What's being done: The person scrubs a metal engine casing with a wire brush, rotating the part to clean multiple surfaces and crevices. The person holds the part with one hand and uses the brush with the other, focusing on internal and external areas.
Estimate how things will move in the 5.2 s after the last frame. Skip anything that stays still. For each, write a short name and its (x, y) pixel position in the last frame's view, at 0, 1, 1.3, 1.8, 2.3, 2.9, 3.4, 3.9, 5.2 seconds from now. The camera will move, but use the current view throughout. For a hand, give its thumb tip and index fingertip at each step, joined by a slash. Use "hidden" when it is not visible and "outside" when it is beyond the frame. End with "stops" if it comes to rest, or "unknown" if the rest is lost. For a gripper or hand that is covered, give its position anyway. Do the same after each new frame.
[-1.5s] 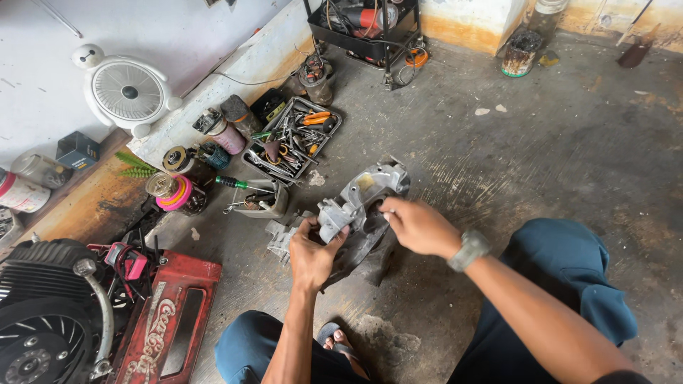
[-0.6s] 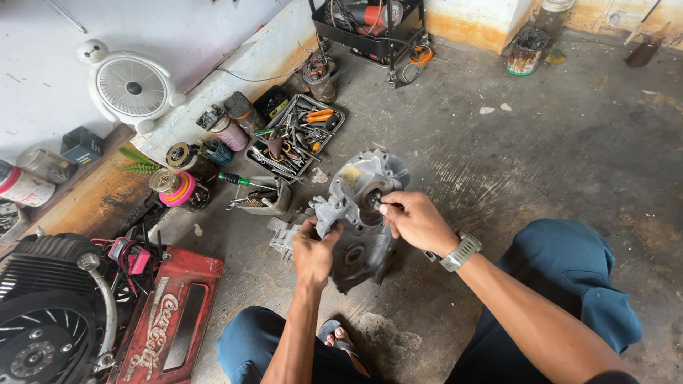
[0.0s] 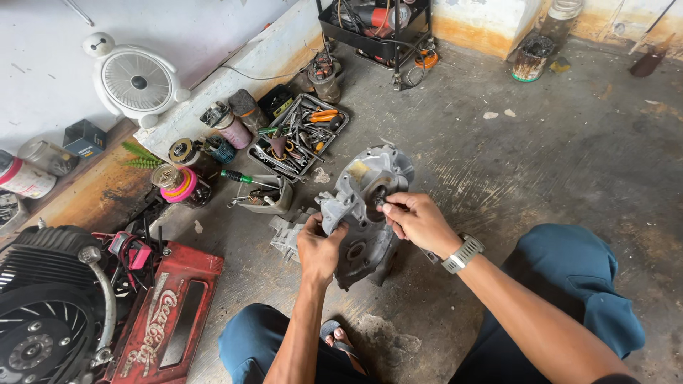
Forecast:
grey metal engine casing: (365, 215) (368, 215) (369, 216) (365, 227) (372, 233) (386, 194) (342, 199) (315, 196) (360, 188)
small wire brush: (386, 203) (397, 205) (393, 207) (428, 162) (422, 163) (470, 144) (429, 197) (429, 214) (390, 221)
left hand: (349, 224)/(340, 218) (359, 226)/(342, 219) (361, 218)/(343, 216) (346, 212)/(338, 222) (355, 222)/(342, 222) (291, 253)/(287, 247) (358, 193)/(344, 190) (309, 205)/(294, 211) (354, 203)/(329, 208)
right hand: (387, 210)/(381, 211) (402, 210)/(395, 210) (401, 220)/(393, 213) (431, 173)/(423, 170) (402, 197)/(420, 185) (437, 163)/(446, 158) (412, 186)/(414, 212) (442, 228)/(437, 222) (396, 232)/(390, 227)

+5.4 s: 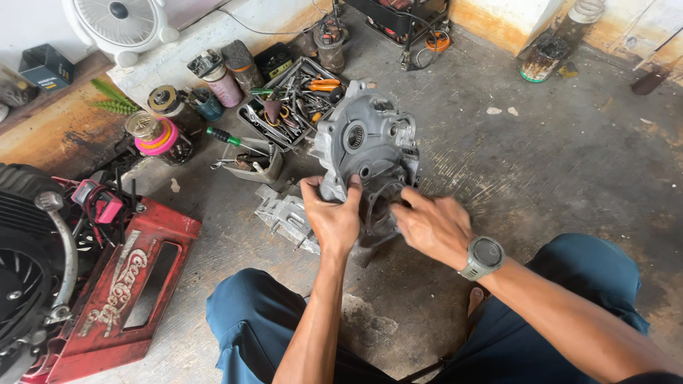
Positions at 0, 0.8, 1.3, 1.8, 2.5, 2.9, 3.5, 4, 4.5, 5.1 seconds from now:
grey metal engine casing: (367, 165) (367, 167) (363, 166) (366, 166) (345, 168) (332, 172) (337, 172) (356, 178) (353, 178) (344, 181)
small wire brush: (395, 203) (393, 207) (389, 207) (394, 208) (413, 189) (419, 203) (426, 165) (414, 172) (430, 183) (410, 185)
left hand: (357, 180)/(329, 183) (356, 182)/(329, 185) (353, 180)/(328, 185) (351, 185)/(324, 185) (327, 189)/(307, 191) (317, 186)/(296, 186) (327, 186)/(304, 197) (353, 196)/(321, 200) (340, 197)/(310, 199) (328, 191)/(309, 201)
right hand: (403, 216)/(394, 209) (398, 217)/(392, 215) (397, 219)/(391, 216) (404, 212)/(396, 207) (421, 192)/(407, 189) (423, 210)/(411, 205) (430, 179)/(423, 165) (422, 178)/(421, 180) (441, 197)/(431, 188) (417, 194)/(408, 189)

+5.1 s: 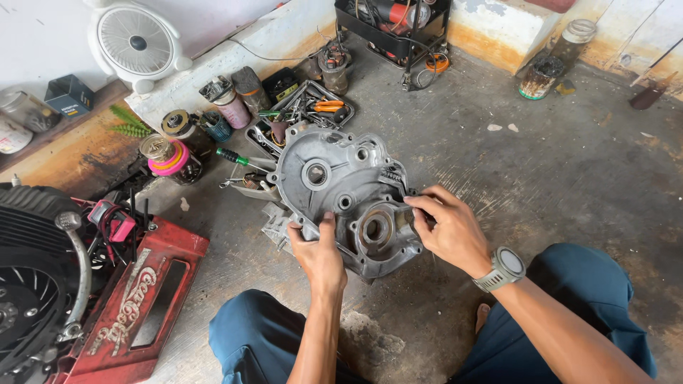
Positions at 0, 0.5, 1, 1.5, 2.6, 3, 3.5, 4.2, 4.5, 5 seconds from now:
grey metal engine casing: (346, 199) (347, 199) (350, 201) (352, 203) stops
small wire brush: (409, 203) (402, 191) (396, 198) (413, 201) (423, 196) (405, 213) (404, 212) (414, 209) (423, 204) (402, 208)
left hand: (330, 209)/(312, 219) (330, 211)/(314, 215) (335, 210)/(316, 209) (337, 216)/(312, 200) (341, 226)/(320, 220) (342, 225)/(321, 218) (341, 225)/(320, 218) (341, 228)/(317, 220) stops
right hand: (416, 211)/(407, 206) (416, 204)/(424, 208) (409, 208)/(417, 212) (428, 202)/(436, 211) (434, 199)/(446, 201) (416, 216)/(429, 214) (420, 216)/(432, 217) (430, 217)/(438, 219) (441, 208)/(455, 207) (417, 212)/(425, 217)

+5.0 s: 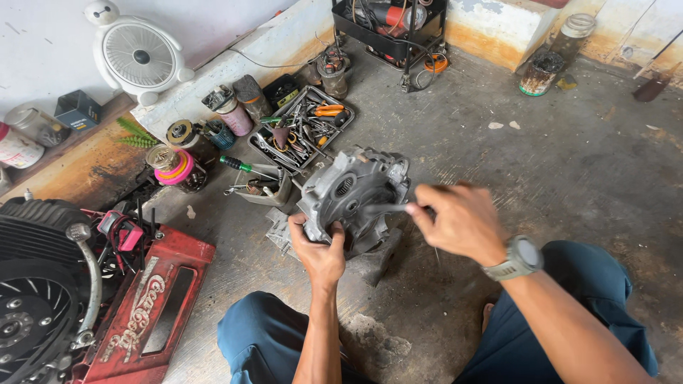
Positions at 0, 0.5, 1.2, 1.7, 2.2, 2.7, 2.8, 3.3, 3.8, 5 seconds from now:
grey metal engine casing: (353, 203) (356, 203) (354, 202) (360, 205) (360, 204) (363, 204) stops
small wire brush: (397, 208) (386, 216) (398, 205) (388, 220) (391, 221) (391, 218) (391, 221) (399, 214) (424, 192) (429, 193)
left hand: (335, 227)/(313, 220) (341, 226)/(319, 219) (340, 228)/(320, 220) (342, 230)/(320, 220) (340, 230)/(321, 220) (345, 231)/(327, 219) stops
right hand: (412, 211)/(421, 217) (399, 218)/(408, 216) (414, 206)/(423, 205) (405, 219)/(414, 219) (404, 223)/(413, 219) (407, 218)/(418, 215) (407, 222)/(417, 220) (404, 216)/(383, 214) (399, 208)/(394, 210) (401, 208)/(394, 213)

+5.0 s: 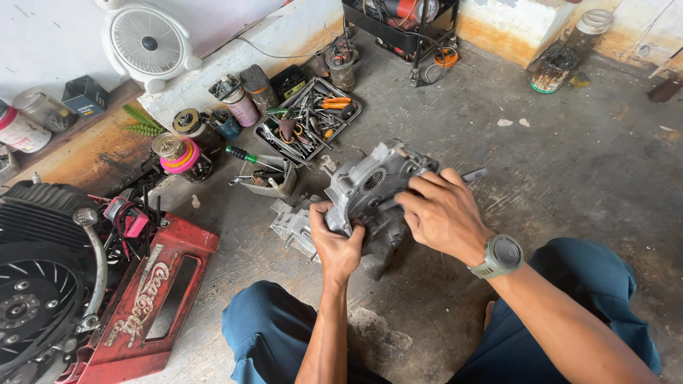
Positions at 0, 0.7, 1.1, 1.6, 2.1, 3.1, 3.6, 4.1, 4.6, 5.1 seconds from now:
grey metal engine casing: (376, 197) (368, 195) (365, 195) (361, 194) (366, 195) (361, 196) (362, 197) (369, 198) stops
small wire brush: (440, 188) (432, 195) (424, 198) (419, 189) (420, 188) (427, 190) (431, 184) (436, 193) stops
right hand: (411, 202)/(403, 206) (403, 204)/(396, 205) (397, 207)/(385, 206) (424, 195)/(415, 192) (423, 198)/(415, 194) (411, 196)/(397, 195) (425, 185)/(416, 185) (423, 197)/(414, 198) (420, 204)/(416, 207) (423, 202)/(416, 206)

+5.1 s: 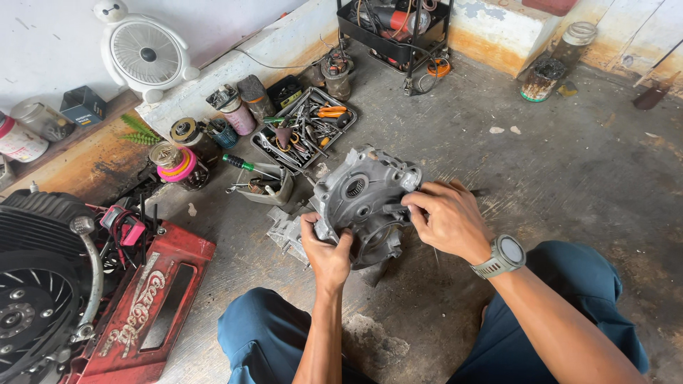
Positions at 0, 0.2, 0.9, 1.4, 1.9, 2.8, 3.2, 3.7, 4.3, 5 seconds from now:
grey metal engine casing: (364, 206) (363, 205) (359, 207) (360, 205) (355, 206) (354, 205) (353, 206) (360, 206) (372, 226) (373, 219)
small wire brush: (427, 202) (428, 201) (433, 205) (427, 211) (450, 198) (424, 201) (424, 202) (427, 198) (405, 187) (394, 178)
left hand: (347, 234)/(327, 220) (346, 233)/(325, 220) (344, 232)/(325, 219) (344, 232)/(322, 218) (338, 231)/(319, 219) (338, 230)/(320, 220) (339, 231)/(321, 221) (349, 225)/(327, 215) (382, 232)/(349, 214) (388, 232)/(360, 216)
right hand: (414, 206)/(408, 210) (414, 206)/(406, 209) (416, 211)/(409, 216) (413, 210)/(403, 214) (431, 199)/(426, 204) (410, 206)/(406, 212) (407, 209)/(401, 212) (410, 201)/(402, 201) (401, 187)/(393, 183) (393, 183)/(396, 195)

